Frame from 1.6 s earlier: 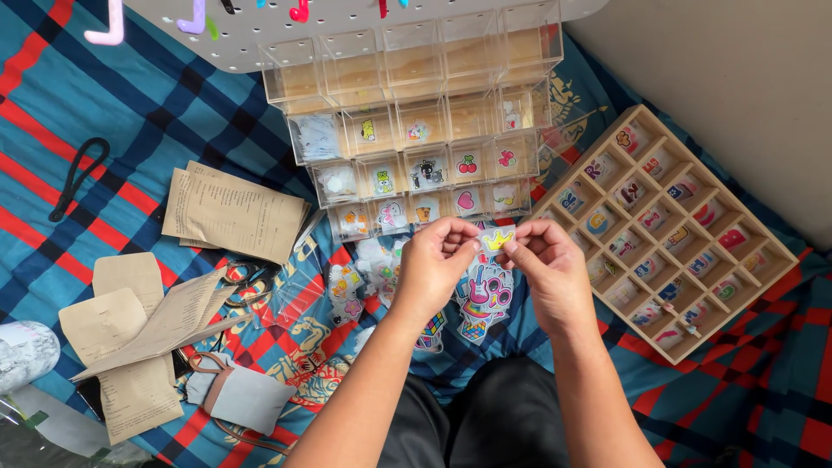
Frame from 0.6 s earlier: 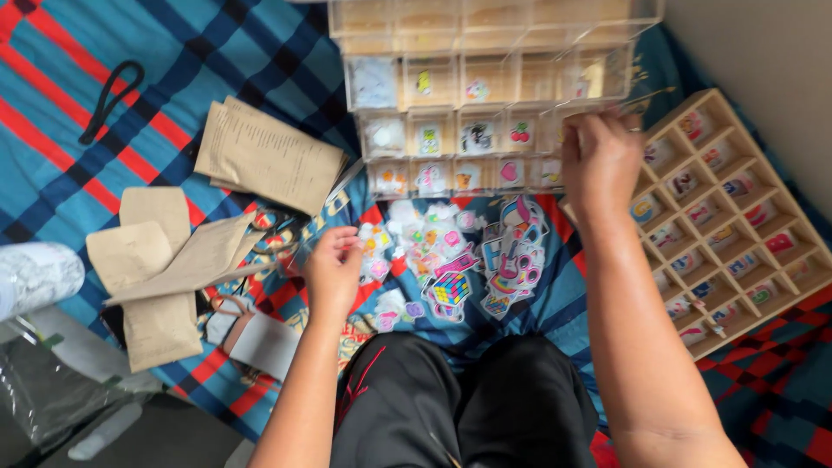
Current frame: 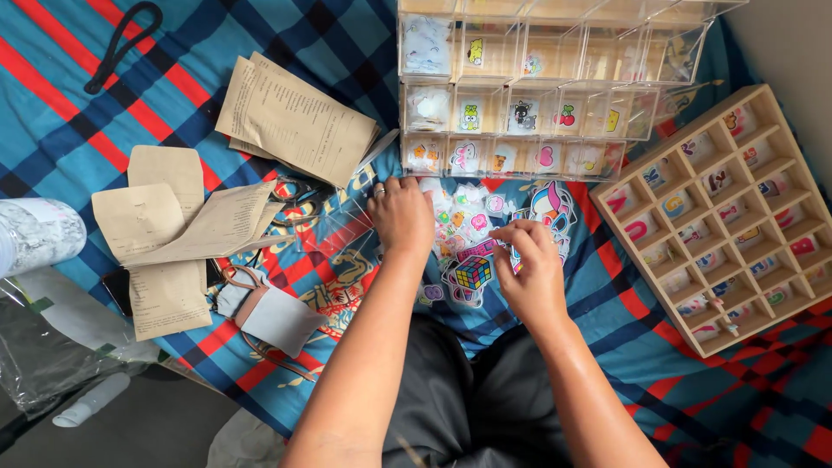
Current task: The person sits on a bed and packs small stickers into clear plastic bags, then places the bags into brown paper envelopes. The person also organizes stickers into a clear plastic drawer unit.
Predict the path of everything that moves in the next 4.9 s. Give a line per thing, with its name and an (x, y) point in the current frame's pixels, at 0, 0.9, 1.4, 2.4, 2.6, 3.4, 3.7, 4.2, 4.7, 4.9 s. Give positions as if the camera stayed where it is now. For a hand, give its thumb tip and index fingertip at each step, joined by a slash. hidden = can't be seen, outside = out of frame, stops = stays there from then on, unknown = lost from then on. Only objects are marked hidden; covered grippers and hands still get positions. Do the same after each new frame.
bunch of pink and white stickers: hidden (466, 229) (487, 262) (561, 429) (556, 428) (568, 372) (525, 288) (510, 205) (497, 186) (476, 188)
pink heart stickers: hidden hidden hidden hidden hidden hidden (595, 282) (556, 210) (584, 148) (562, 153)
left hand: (428, 195)/(412, 188) (454, 238)/(457, 228) (479, 267)/(498, 241) (572, 450)/(574, 398) (559, 447)/(563, 387) (550, 371)/(553, 328) (549, 303)/(540, 255) (533, 210)/(522, 182) (480, 177)/(503, 165) (460, 178)/(481, 165)
right hand: (495, 249)/(495, 233) (486, 223)/(478, 213) (495, 264)/(498, 242) (621, 454)/(626, 414) (611, 455)/(607, 412) (613, 374)/(612, 363) (614, 288)/(612, 272) (555, 213)/(554, 202) (581, 145)/(589, 145) (566, 156)/(572, 146)

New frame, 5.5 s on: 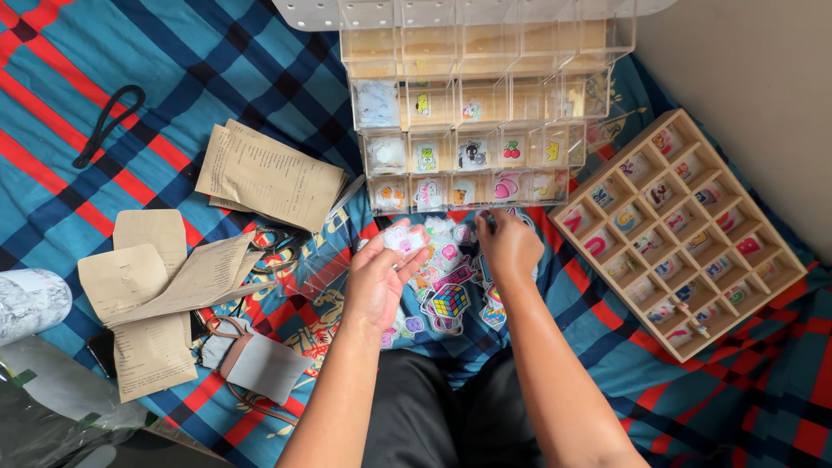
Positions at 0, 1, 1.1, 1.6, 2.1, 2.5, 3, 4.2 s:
bunch of pink and white stickers: (404, 239) (405, 229) (400, 236) (404, 235) (418, 214) (415, 218) (397, 230) (392, 227)
left hand: (398, 250)/(406, 222) (410, 234)/(409, 214) (406, 238)/(405, 217) (409, 239)/(409, 219) (430, 222)/(426, 198) (423, 223)/(420, 197) (405, 227)/(406, 224) (398, 226)/(405, 217)
right hand: (480, 218)/(491, 214) (480, 204)/(484, 202) (543, 175)/(546, 175) (581, 110)/(581, 101) (464, 212)/(461, 200) (444, 213)/(450, 210) (426, 199)/(437, 189) (547, 59)/(560, 53)

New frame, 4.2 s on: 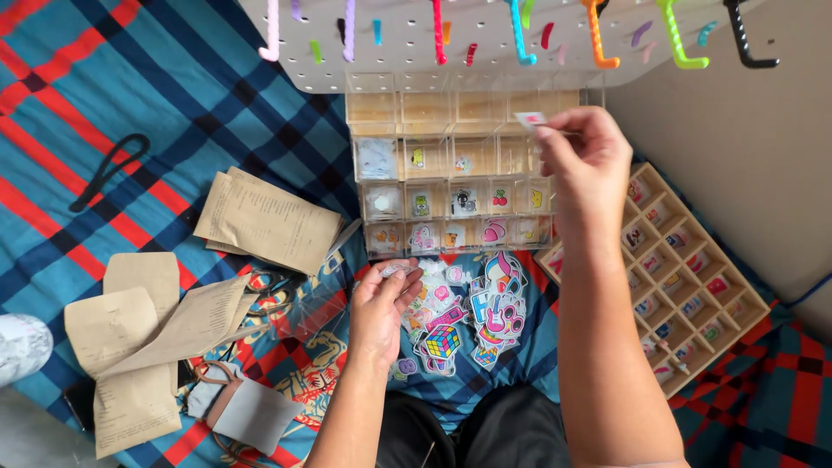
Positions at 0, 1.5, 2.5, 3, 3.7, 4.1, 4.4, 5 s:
bunch of pink and white stickers: (394, 272) (419, 254) hidden hidden hidden hidden hidden hidden
small white sticker with pink center: (530, 120) (557, 99) hidden hidden hidden hidden hidden hidden
brown paper envelope with open flap: (192, 322) (192, 322) (192, 322) (192, 322) (185, 336) (163, 340) (255, 290) (460, 328)
brown printed paper envelope: hidden hidden hidden hidden (168, 373) (118, 398) (176, 351) (185, 392)
left hand: (400, 271)/(405, 262) (423, 263)/(411, 251) (471, 286)/(458, 268) (342, 304)/(329, 284) (239, 326)/(136, 370) (204, 320)/(120, 337) (238, 336)/(210, 298) outside/(412, 334)
right hand: (539, 128)/(550, 124) (466, 235)/(471, 232) (507, 235)/(512, 233) (500, 246)/(501, 231) (220, 330)/(190, 316) (194, 349)/(160, 341) (289, 300)/(262, 291) (489, 360)/(509, 285)

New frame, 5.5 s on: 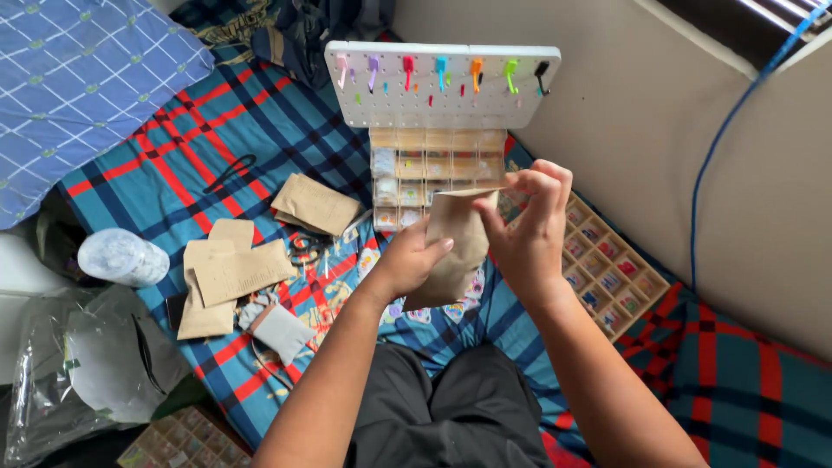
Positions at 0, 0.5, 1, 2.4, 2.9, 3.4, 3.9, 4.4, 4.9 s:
brown paper envelope with open flap: (455, 250) (445, 247) (438, 256) (448, 165) (469, 167) (498, 158) (501, 131) (385, 256) (303, 239)
bunch of black and white stickers: hidden hidden hidden hidden hidden (481, 196) (486, 197) (484, 222) (488, 239)
left hand: (450, 240)/(459, 217) (440, 249)/(451, 225) (436, 243)/(447, 205) (364, 200)/(396, 118) (395, 193)/(419, 119) (464, 128)/(478, 88) (396, 162)/(452, 70) (381, 277)/(366, 215) (316, 255)/(285, 218)
right hand: (479, 202)/(508, 179) (448, 235)/(451, 204) (434, 224)/(436, 216) (484, 145)/(473, 130) (487, 152)/(476, 142) (503, 162)/(489, 147) (499, 174)/(483, 164) (488, 204)/(477, 196) (493, 222)/(483, 214)

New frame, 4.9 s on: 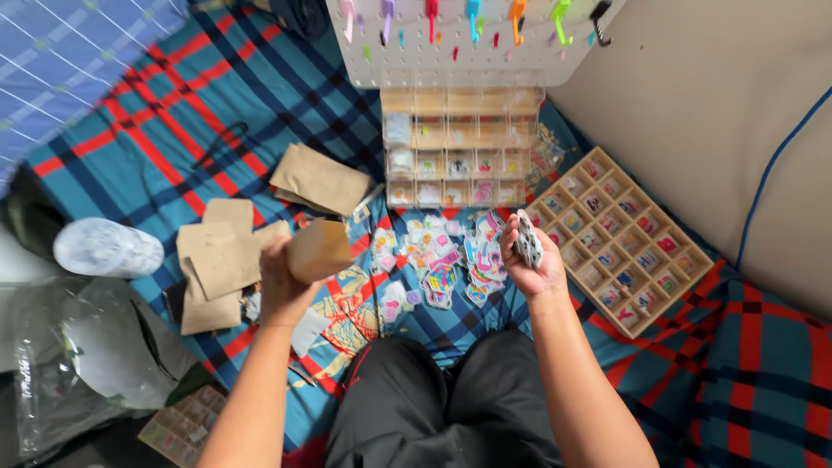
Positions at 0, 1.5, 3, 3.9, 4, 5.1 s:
brown paper envelope with open flap: (316, 251) (335, 255) stops
bunch of black and white stickers: (526, 242) (477, 205) (465, 133) (465, 132) stops
left hand: (332, 269)/(294, 233) (458, 182)/(469, 164) (464, 147)/(453, 152) (462, 145)/(452, 141) (457, 140)/(453, 134) (475, 158)/(468, 140)
right hand: (532, 223)/(521, 213) (470, 188)/(458, 189) (465, 144)/(472, 137) (469, 146)/(472, 137) (470, 147)/(474, 140) (528, 229)/(527, 217)

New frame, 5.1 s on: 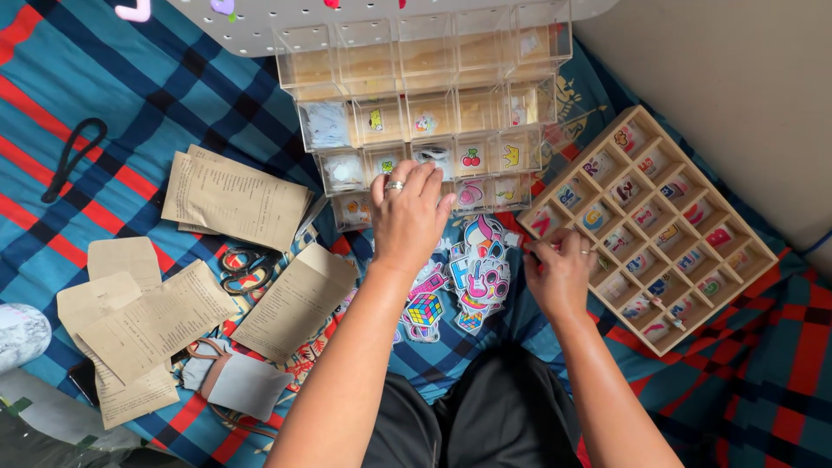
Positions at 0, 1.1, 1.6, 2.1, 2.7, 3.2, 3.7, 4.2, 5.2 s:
brown paper envelope with open flap: (295, 303) (304, 304) (319, 306) (339, 328) (285, 265) (279, 286) (319, 465) (315, 381) (160, 281)
bunch of black and white stickers: (433, 159) (429, 178) stops
left hand: (452, 198)/(441, 173) (339, 349)/(279, 292) (326, 340)/(268, 300) (319, 400)/(265, 338) (243, 430)/(358, 337) (209, 434)/(218, 418) outside (328, 432)/(227, 401) (189, 324)/(80, 305)
right hand: (530, 261)/(529, 248) (480, 193)/(490, 187) (452, 219)/(454, 202) (391, 325)/(377, 320) (416, 280)/(362, 258) (457, 312)/(401, 271) (496, 286)/(503, 261) (450, 181)/(450, 177) (426, 190)/(409, 180)

